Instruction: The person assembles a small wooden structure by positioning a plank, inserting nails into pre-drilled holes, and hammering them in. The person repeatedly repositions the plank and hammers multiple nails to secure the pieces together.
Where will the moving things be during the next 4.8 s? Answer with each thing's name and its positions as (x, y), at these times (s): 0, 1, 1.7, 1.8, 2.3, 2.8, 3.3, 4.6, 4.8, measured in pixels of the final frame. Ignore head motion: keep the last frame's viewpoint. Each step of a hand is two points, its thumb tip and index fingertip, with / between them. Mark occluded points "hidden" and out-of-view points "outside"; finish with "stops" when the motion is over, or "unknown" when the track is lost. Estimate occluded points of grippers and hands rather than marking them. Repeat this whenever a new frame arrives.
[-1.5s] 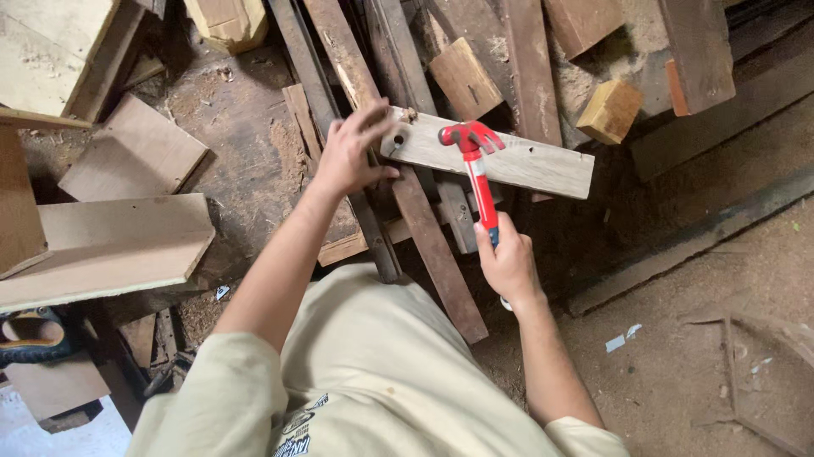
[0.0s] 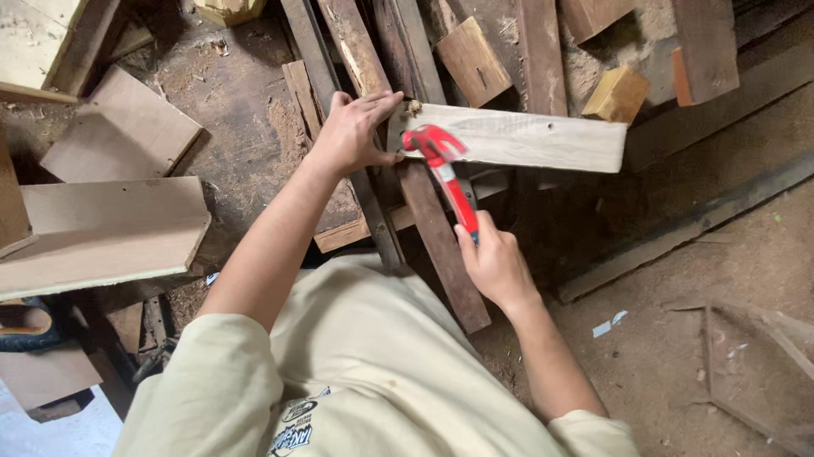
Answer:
red claw hammer: (452, 185) (493, 66) (490, 78) (485, 102) (432, 197) (465, 189) (464, 201) (434, 182) (482, 162)
pale plank with holes: (509, 138) (487, 120) (488, 124) (492, 128) (490, 132) (493, 131) (484, 133) (488, 128) (480, 125)
left hand: (394, 162)/(395, 88) (392, 139)/(396, 123) (398, 146)/(403, 120) (390, 154)/(405, 98) (391, 151)/(402, 90) (386, 157)/(400, 90) (395, 164)/(398, 81) (397, 162)/(390, 71) (395, 163)/(393, 82)
right hand: (458, 226)/(469, 222) (457, 122)/(491, 107) (460, 125)/(487, 119) (470, 136)/(480, 142) (435, 225)/(427, 234) (449, 215)/(444, 218) (456, 235)/(458, 237) (442, 213)/(448, 203) (470, 205)/(477, 204)

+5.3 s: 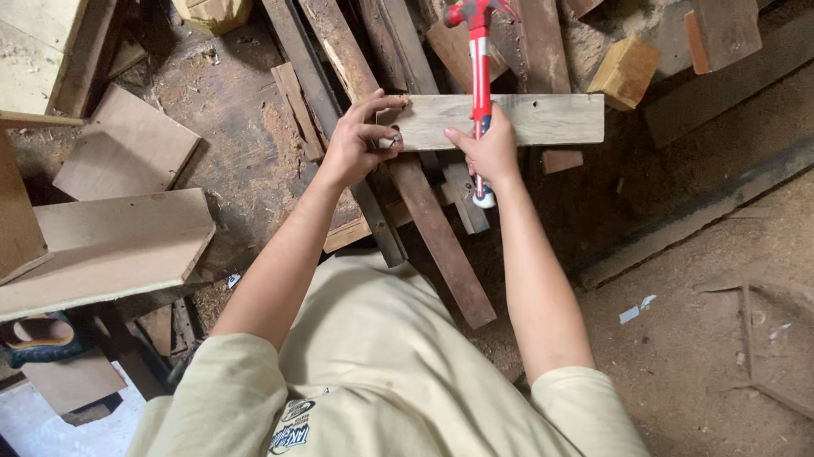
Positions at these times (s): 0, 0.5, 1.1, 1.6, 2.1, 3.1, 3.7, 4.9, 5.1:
red claw hammer: (481, 79) (475, 93) (523, 102) (468, 211) (473, 208) (458, 206) (507, 188) (510, 206) (518, 203)
pale plank with holes: (491, 121) (488, 131) (498, 131) (479, 150) (490, 146) (496, 141) (485, 146) (478, 145) (470, 141)
left hand: (397, 153)/(403, 137) (396, 154)/(402, 139) (405, 158)/(408, 116) (398, 197)/(401, 126) (403, 192)/(394, 99) (410, 191)/(398, 97) (402, 195)/(399, 108) (394, 188)/(391, 110) (396, 177)/(389, 115)
right hand: (448, 131)/(473, 119) (442, 139)/(471, 121) (479, 154)/(508, 149) (469, 235)/(457, 243) (470, 234)/(457, 242) (465, 234)/(460, 236) (498, 221)/(493, 227) (482, 247)/(484, 242) (477, 242)/(491, 237)

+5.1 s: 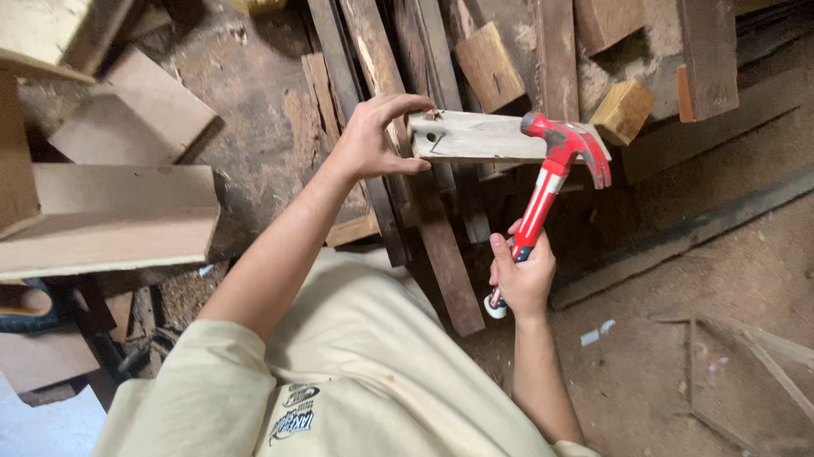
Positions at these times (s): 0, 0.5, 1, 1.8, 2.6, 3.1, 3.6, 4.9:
red claw hammer: (541, 203) (560, 112) (575, 151) (71, 249) (179, 97) (154, 87) (168, 88) (148, 95)
pale plank with holes: (504, 137) (505, 141) (408, 166) outside (74, 201) (81, 186) (90, 181) (78, 182)
left hand: (424, 162)/(430, 99) (429, 142)/(420, 83) (283, 248)/(265, 187) outside outside outside outside outside
right hand: (495, 236)/(509, 232) (503, 154)/(534, 134) (447, 184)/(469, 169) (70, 265)/(69, 273) (230, 217)/(229, 152) (218, 222)/(204, 138) (225, 218)/(213, 134) (211, 222)/(200, 138)

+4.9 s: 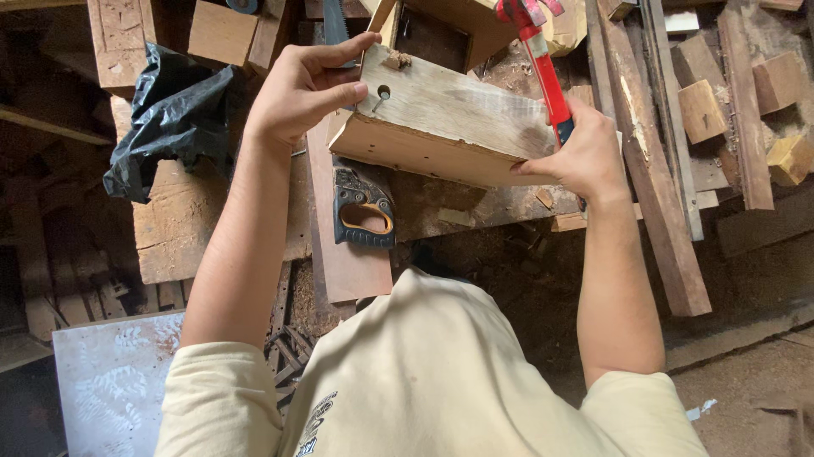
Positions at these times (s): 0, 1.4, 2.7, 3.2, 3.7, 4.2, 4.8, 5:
red claw hammer: (546, 74) (544, 72) (471, 163) (512, 156) (518, 67) (527, 68) stops
right hand: (516, 172)/(546, 110) (519, 169)/(549, 105) (479, 211)/(485, 212) (487, 206)/(507, 185) (504, 160)/(527, 113) (495, 159)/(534, 110) (507, 160)/(527, 100) (508, 160)/(531, 98)

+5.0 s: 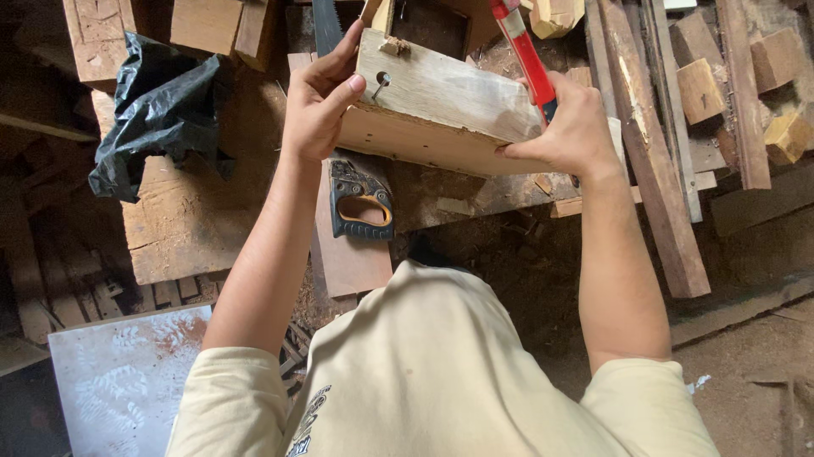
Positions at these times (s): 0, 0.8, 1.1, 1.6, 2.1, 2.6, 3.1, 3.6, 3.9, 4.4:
red claw hammer: (527, 56) (527, 58) (526, 66) (486, 142) (516, 121) (468, 137) (508, 101) (498, 106) (496, 109) (537, 103)
pale plank with holes: (478, 102) (478, 102) (478, 105) (481, 108) (474, 108) (467, 118) (474, 109) stops
left hand: (362, 81)/(357, 28) (364, 81)/(357, 27) (362, 91)/(355, 26) (363, 94)/(350, 25) (363, 94)/(344, 24) (355, 93)/(334, 24) (362, 103)/(371, 4) (392, 136)/(386, 31) (391, 134)/(388, 35) (382, 137)/(381, 37)
right hand: (508, 149)/(530, 86) (505, 148)/(526, 91) (495, 156)/(530, 95) (497, 191)/(497, 201) (500, 186)/(493, 196) (482, 185)/(485, 182) (505, 156)/(519, 101) (502, 161)/(515, 103) (505, 157)/(519, 103) (504, 161)/(530, 117)

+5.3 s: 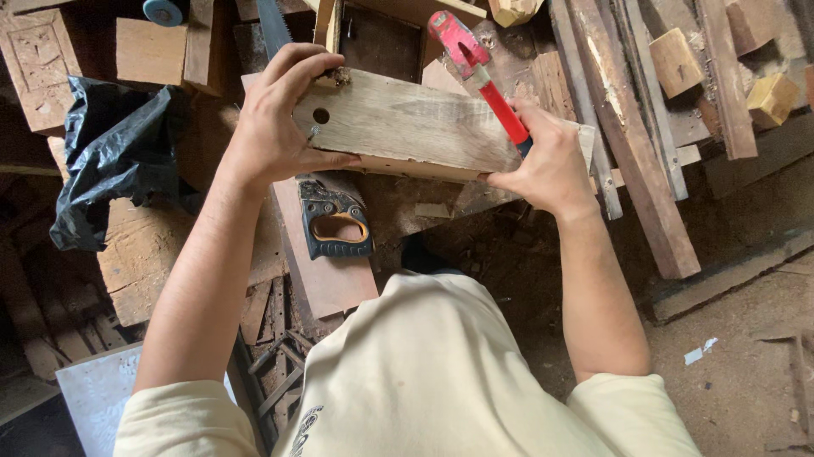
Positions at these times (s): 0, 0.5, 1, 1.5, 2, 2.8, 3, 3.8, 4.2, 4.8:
red claw hammer: (495, 99) (497, 94) (682, 85) (462, 145) (502, 125) (458, 84) (457, 84) (444, 98) (451, 96) (454, 107)
pale plank with holes: (445, 127) (448, 126) (439, 120) (442, 125) (433, 127) (435, 125) (438, 124) (393, 134) (398, 129) (401, 137)
left hand: (352, 162)/(338, 59) (351, 163)/(339, 58) (346, 149)/(327, 51) (354, 154)/(297, 15) (357, 152)/(297, 15) (352, 152)/(297, 26) (357, 155)/(237, 99) (403, 188)/(418, 105) (411, 193)/(426, 106) (418, 153)/(427, 105)
right hand: (490, 174)/(508, 102) (490, 175)/(513, 95) (666, 119)/(630, 108) (460, 212)/(458, 194) (490, 191)/(490, 189) (463, 178)/(482, 111) (465, 181)/(487, 115) (438, 199)/(469, 139) (444, 201)/(470, 139) (443, 201)/(473, 147)

